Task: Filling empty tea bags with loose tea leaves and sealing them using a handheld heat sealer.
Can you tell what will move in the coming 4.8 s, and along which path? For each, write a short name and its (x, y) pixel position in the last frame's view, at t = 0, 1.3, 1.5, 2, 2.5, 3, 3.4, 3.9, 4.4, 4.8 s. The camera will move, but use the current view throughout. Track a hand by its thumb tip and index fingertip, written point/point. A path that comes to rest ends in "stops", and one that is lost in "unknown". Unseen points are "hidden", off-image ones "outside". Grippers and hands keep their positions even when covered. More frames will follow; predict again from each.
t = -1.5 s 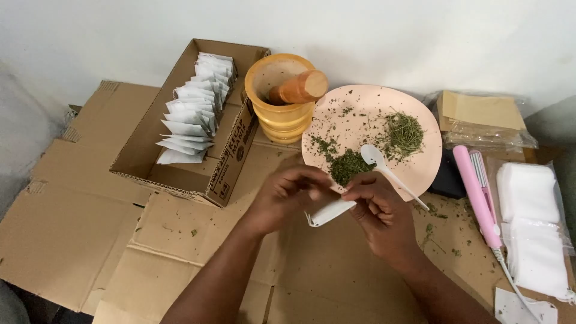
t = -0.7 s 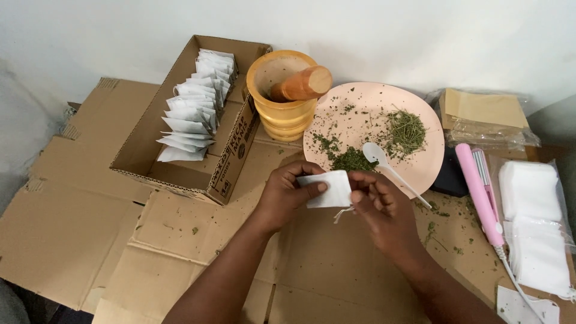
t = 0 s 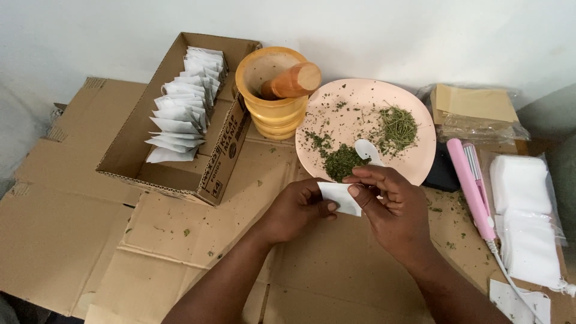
white tea bag with string: (340, 198) (321, 173) (321, 174) (321, 174) (328, 181) (330, 193) (332, 196) stops
pink handheld heat sealer: (472, 189) (472, 189) (479, 191) (488, 189) (407, 173) (367, 185) stops
left hand: (337, 205)/(342, 197) (320, 183)/(322, 175) (320, 185)/(322, 175) (319, 186)/(324, 172) (324, 191)/(330, 182) (326, 196)/(332, 188) (326, 198)/(331, 188) (326, 197)/(331, 192) (331, 195)/(327, 198) (329, 195)/(323, 200)
right hand: (351, 188)/(354, 171) (473, 164)/(487, 159) (463, 177)/(488, 167) (470, 188)/(493, 162) (400, 197)/(404, 156) (366, 208)/(371, 167) (368, 200)/(367, 171) (366, 199)/(364, 173) stops

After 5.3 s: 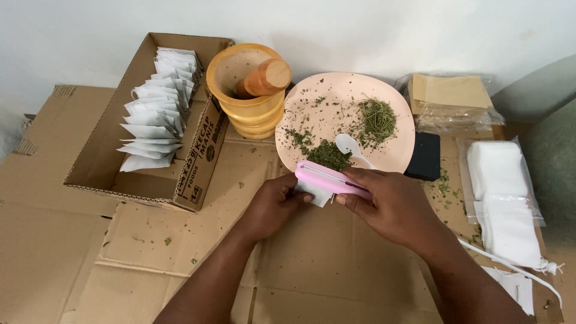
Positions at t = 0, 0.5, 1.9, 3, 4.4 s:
left hand: (311, 195)/(306, 198) (310, 195)/(304, 198) (309, 196)/(307, 195) (304, 181)/(306, 167) (304, 183)/(307, 172)

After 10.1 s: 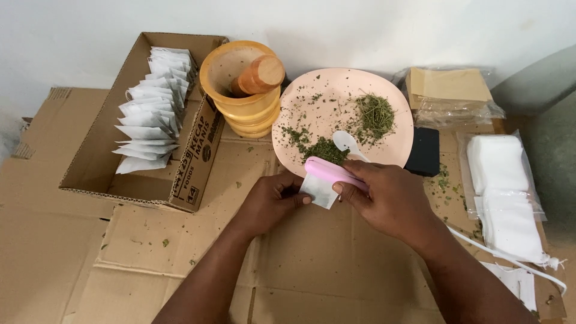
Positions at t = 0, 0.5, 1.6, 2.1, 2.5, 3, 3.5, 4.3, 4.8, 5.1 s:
pink handheld heat sealer: (346, 179) (346, 179) (346, 178) (350, 170) (455, 130) (461, 176) (463, 180) (466, 178) stops
left hand: (313, 197)/(313, 188) (313, 197)/(315, 188) (313, 197)/(314, 188) (311, 198)/(312, 189) (308, 196)/(315, 186) (308, 197)/(313, 189) (298, 194)/(300, 192) (286, 185)/(287, 187) (283, 173)/(282, 170) (281, 172)/(281, 170)
right hand: (339, 184)/(341, 171) (338, 180)/(342, 167) (338, 180)/(340, 167) (342, 187)/(346, 158) (445, 135)/(457, 132) (440, 155)/(465, 164) (451, 137)/(471, 130) (438, 130)/(441, 118) (408, 97)/(421, 92) (406, 84)/(414, 84)

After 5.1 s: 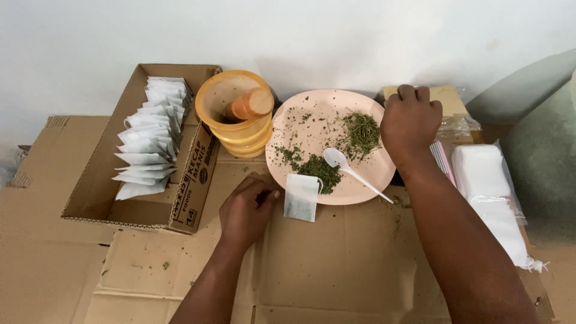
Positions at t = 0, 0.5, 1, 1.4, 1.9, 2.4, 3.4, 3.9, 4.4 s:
brown kraft paper pouch: (425, 98) (350, 113) (312, 175) (314, 186) (318, 193) (315, 197) (318, 198) (321, 198) (323, 199)
left hand: (276, 191)/(275, 189) (274, 184)/(275, 184) (291, 198)/(281, 173) (288, 193)/(286, 171) (291, 200)/(292, 179) (291, 200)/(293, 180) (289, 197)/(302, 186) (291, 204)/(308, 195) (292, 206)/(312, 198)
right hand: (389, 103)/(396, 102) (353, 131)/(353, 133) (324, 228)/(320, 219) (353, 188)/(358, 167) (351, 185)/(351, 168) (346, 188)/(348, 183) (348, 189)/(353, 193) (343, 189)/(353, 189) (344, 188)/(356, 193)

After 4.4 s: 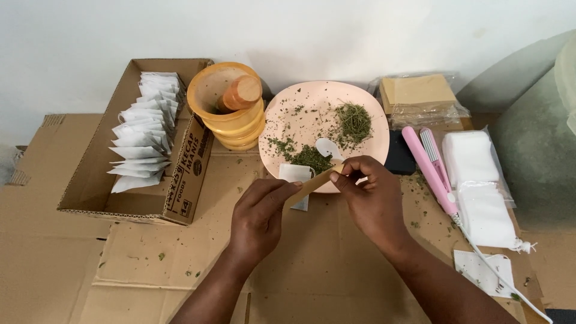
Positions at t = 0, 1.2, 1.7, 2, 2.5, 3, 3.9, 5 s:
brown kraft paper pouch: (311, 184) (303, 181) (301, 182) (302, 179) (296, 174) (295, 176) (301, 178) (289, 189)
left hand: (282, 191)/(300, 183) (270, 184)/(275, 171) (271, 185)/(274, 170) (285, 191)/(268, 161) (272, 185)/(270, 168) (270, 178)/(272, 163) (266, 176)/(277, 170) (278, 221)/(269, 164)
right hand: (334, 174)/(345, 179) (331, 176)/(343, 171) (332, 178)/(341, 179) (338, 174)/(341, 173) (334, 177)/(335, 178) (328, 185)/(327, 185) (324, 193)/(318, 178) (303, 206)/(301, 207)

